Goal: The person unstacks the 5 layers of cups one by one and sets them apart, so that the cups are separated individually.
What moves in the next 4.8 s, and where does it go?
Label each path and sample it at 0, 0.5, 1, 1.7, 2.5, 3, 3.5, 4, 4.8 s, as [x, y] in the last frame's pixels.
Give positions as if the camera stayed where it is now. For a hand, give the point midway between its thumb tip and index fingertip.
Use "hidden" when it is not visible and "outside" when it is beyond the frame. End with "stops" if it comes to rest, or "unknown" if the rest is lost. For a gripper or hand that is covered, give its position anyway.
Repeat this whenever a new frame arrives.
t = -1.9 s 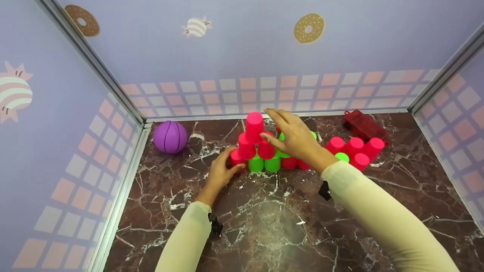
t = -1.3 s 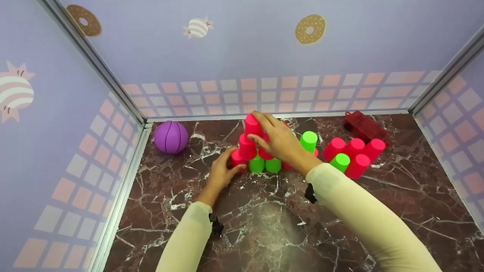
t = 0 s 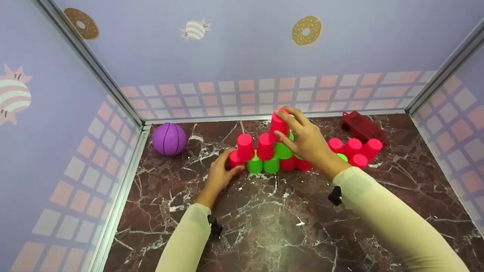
pink plastic cup: [279, 125] [308, 125] [331, 129] [366, 142] [383, 155] [376, 166] stops
right hand: [273, 120] [303, 119] [327, 122] [363, 135] [380, 147] [372, 159] stops

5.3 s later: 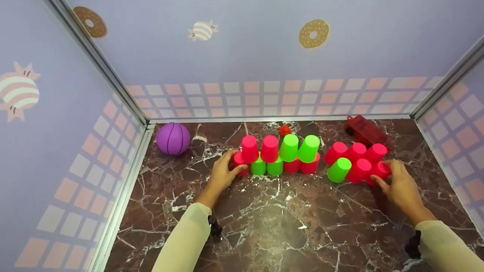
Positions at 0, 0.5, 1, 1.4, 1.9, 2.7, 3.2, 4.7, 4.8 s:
green plastic cup: [309, 148] [309, 148] [309, 148] [309, 148] [309, 148] [333, 155] [345, 171] [345, 188] [345, 188]
right hand: [375, 166] [373, 149] [326, 132] [309, 142] [308, 143] [332, 150] [346, 167] [345, 181] [345, 179]

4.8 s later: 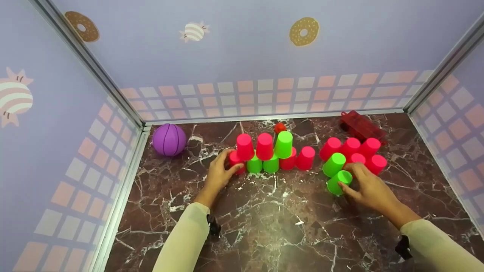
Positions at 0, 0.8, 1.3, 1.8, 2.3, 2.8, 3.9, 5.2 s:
green plastic cup: [284, 144] [284, 144] [284, 144] [284, 144] [283, 145] [284, 144] [317, 146] [358, 163]
right hand: [340, 174] [310, 140] [288, 137] [282, 139] [281, 140] [281, 139] [315, 141] [359, 158]

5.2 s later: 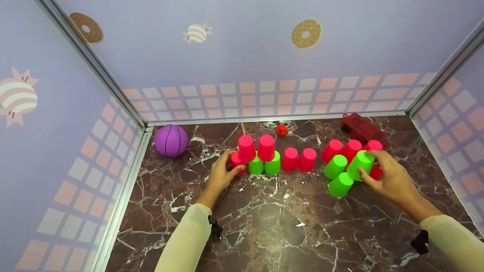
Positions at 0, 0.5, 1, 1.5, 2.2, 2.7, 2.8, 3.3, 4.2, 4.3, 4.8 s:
green plastic cup: [360, 165] [368, 168] [365, 177] [361, 183] stops
right hand: [361, 160] [368, 162] [364, 172] [361, 180] [360, 177] [353, 161] [349, 158] [315, 145] [271, 142] [267, 142] [263, 145]

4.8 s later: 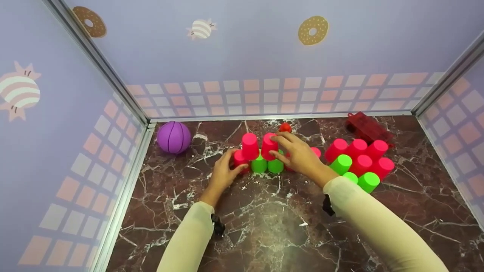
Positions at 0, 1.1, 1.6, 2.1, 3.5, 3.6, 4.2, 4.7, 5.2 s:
pink plastic cup: [269, 147] [269, 146] [269, 146] [269, 147] [342, 147] [349, 149] [387, 164] [397, 177] [388, 185]
right hand: [267, 143] [266, 143] [267, 144] [266, 143] [342, 143] [350, 145] [388, 159] [396, 171] [387, 182]

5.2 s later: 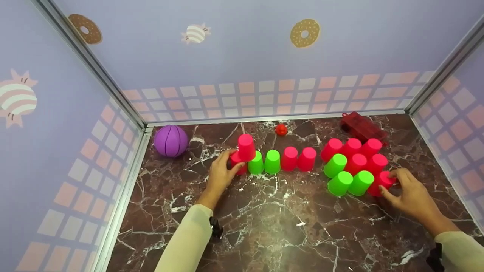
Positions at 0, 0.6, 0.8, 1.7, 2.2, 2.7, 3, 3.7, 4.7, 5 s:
pink plastic cup: [246, 147] [246, 147] [246, 147] [246, 147] [246, 147] [246, 147] [246, 147] [246, 147] [273, 143] [283, 144]
right hand: [381, 180] [381, 175] [374, 162] [292, 140] [258, 144] [242, 145] [241, 145] [241, 143] [268, 139] [277, 140]

